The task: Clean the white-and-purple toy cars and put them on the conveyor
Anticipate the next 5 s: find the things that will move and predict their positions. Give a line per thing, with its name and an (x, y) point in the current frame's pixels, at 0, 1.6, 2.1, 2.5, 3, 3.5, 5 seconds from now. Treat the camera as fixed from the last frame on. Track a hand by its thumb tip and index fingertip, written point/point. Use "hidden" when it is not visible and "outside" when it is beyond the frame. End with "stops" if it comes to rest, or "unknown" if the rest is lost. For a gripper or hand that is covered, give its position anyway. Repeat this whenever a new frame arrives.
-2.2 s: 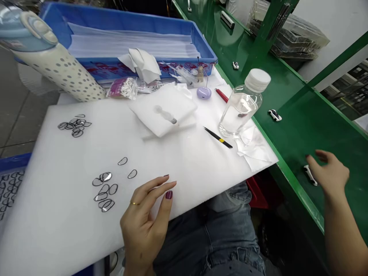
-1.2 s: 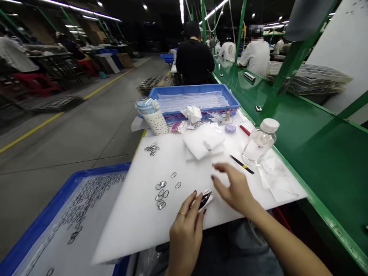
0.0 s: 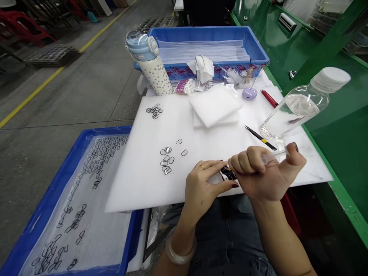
white-and-purple toy car: (228, 174) (223, 172) (221, 167) stops
small clear syringe: (267, 156) (223, 101) stops
white wiping cloth: hidden (298, 156) (303, 162) (303, 162) (313, 162) outside (350, 168)
small black-rimmed clear window piece: hidden hidden hidden hidden (162, 152) (217, 180) (216, 184)
left hand: (237, 181)/(230, 164) (227, 183)/(231, 169) (156, 156)/(162, 149) (162, 152)/(165, 149) (158, 150)/(162, 153) (221, 180)/(224, 174) (222, 185)/(221, 180)
right hand: (302, 137)/(265, 170) (317, 137)/(317, 141) unknown

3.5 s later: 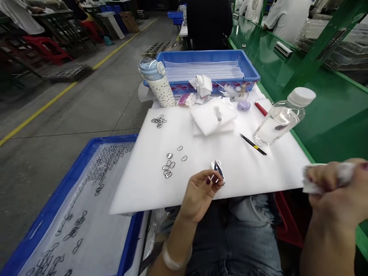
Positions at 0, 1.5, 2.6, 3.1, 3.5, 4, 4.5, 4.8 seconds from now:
white wiping cloth: (325, 176) (318, 167) hidden (312, 90) (272, 130) (228, 174) (235, 189) (230, 203)
small black-rimmed clear window piece: (212, 179) (211, 183) (216, 187) (213, 187) (210, 185) (210, 187) (218, 188) (219, 188)
left hand: (215, 179)/(218, 175) (215, 184)/(216, 180) (213, 186)/(217, 182) (213, 184)/(217, 181) (211, 186)/(215, 182) (212, 187)/(213, 182) (219, 187)/(221, 183) (221, 189)/(223, 182)
right hand: (361, 165)/(337, 171) (354, 150)/(349, 153) unknown

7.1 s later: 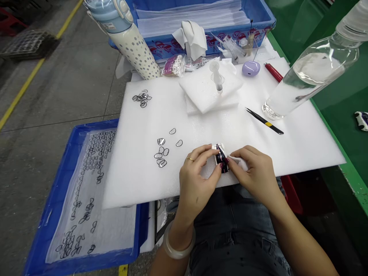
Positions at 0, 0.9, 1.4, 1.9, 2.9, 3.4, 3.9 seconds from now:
white-and-purple toy car: (221, 158) (218, 163) stops
white wiping cloth: (238, 162) (235, 164) (234, 164) (234, 165) (233, 164) (244, 121) (248, 126)
right hand: (228, 158)/(229, 160) (233, 165)/(227, 163) (233, 167)/(227, 163) (234, 167)/(226, 163) (233, 171)/(228, 168) (246, 143)/(242, 133) (232, 168)/(225, 165)

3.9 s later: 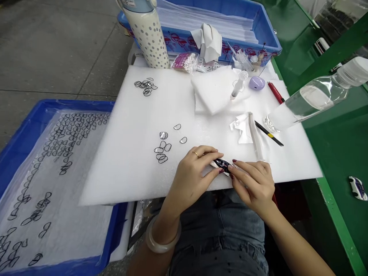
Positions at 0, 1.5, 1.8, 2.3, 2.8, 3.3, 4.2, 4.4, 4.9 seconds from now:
white-and-purple toy car: (223, 166) outside outside stops
white-and-purple toy car: (358, 189) (358, 189) (217, 162) (225, 166) (227, 162) (226, 161) (226, 162) (227, 165) (225, 168)
small clear syringe: (239, 85) (239, 85) (239, 85) (245, 89) (281, 138) (278, 144) (274, 153) (291, 92) (235, 86)
left hand: (219, 166)/(224, 155) (222, 184)/(247, 175) (208, 171)/(221, 151) (225, 180)/(232, 156) (226, 168)/(229, 151) (226, 166)/(227, 152) (227, 165)/(227, 151) (225, 171)/(228, 154) (222, 176)/(229, 159)
right hand: (235, 172)/(230, 167) (367, 194)/outside (228, 163)/(216, 161) (245, 80)/(237, 91) (323, 131)/(262, 151) (326, 123)/(271, 159) (341, 142)/(269, 172) (340, 53)/(256, 111) (258, 111)/(257, 117)

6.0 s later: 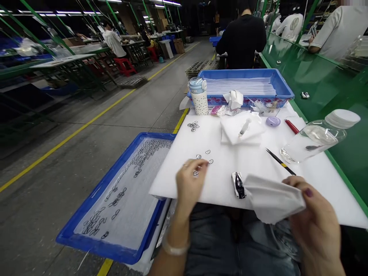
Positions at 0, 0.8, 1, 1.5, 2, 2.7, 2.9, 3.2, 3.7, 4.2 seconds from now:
white wiping cloth: (273, 199) (290, 213) (287, 212) (344, 232) (250, 194) (250, 204) (264, 193) (255, 186) (252, 190) (246, 187)
small black-rimmed clear window piece: hidden (189, 169) (187, 170) (197, 170) (237, 190) (241, 197) (243, 197) (240, 188) hidden hidden
left hand: (209, 167)/(211, 166) (186, 168)/(188, 168) (186, 168)/(186, 170) (201, 171)/(197, 168) (239, 191)/(240, 188) (243, 195)/(240, 192) (243, 196)/(242, 192) (239, 189)/(242, 186) (234, 188)/(235, 178) (235, 188)/(237, 179)
right hand: (301, 188)/(292, 195) (295, 198)/(291, 199) (300, 192)/(294, 203) outside (254, 197)/(247, 192) (253, 204)/(248, 201) (270, 196)/(264, 192) (253, 184)/(249, 182) (247, 186)/(244, 184) (246, 187)/(244, 186)

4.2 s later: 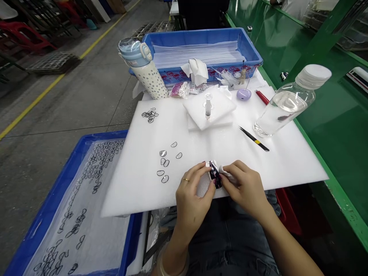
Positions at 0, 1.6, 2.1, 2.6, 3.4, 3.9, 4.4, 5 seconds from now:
white-and-purple toy car: (215, 175) (214, 179) (216, 182) (214, 180) (261, 173) hidden hidden hidden
white-and-purple toy car: (284, 75) (284, 75) (284, 75) (284, 75) (284, 75) (284, 75) (328, 89) (336, 100)
white wiping cloth: (224, 172) hidden (241, 150) stops
left hand: (211, 178)/(211, 169) (225, 187)/(219, 167) (219, 184)/(218, 169) (212, 181)/(215, 170) (203, 181)/(210, 168) (203, 182)/(214, 172) unknown

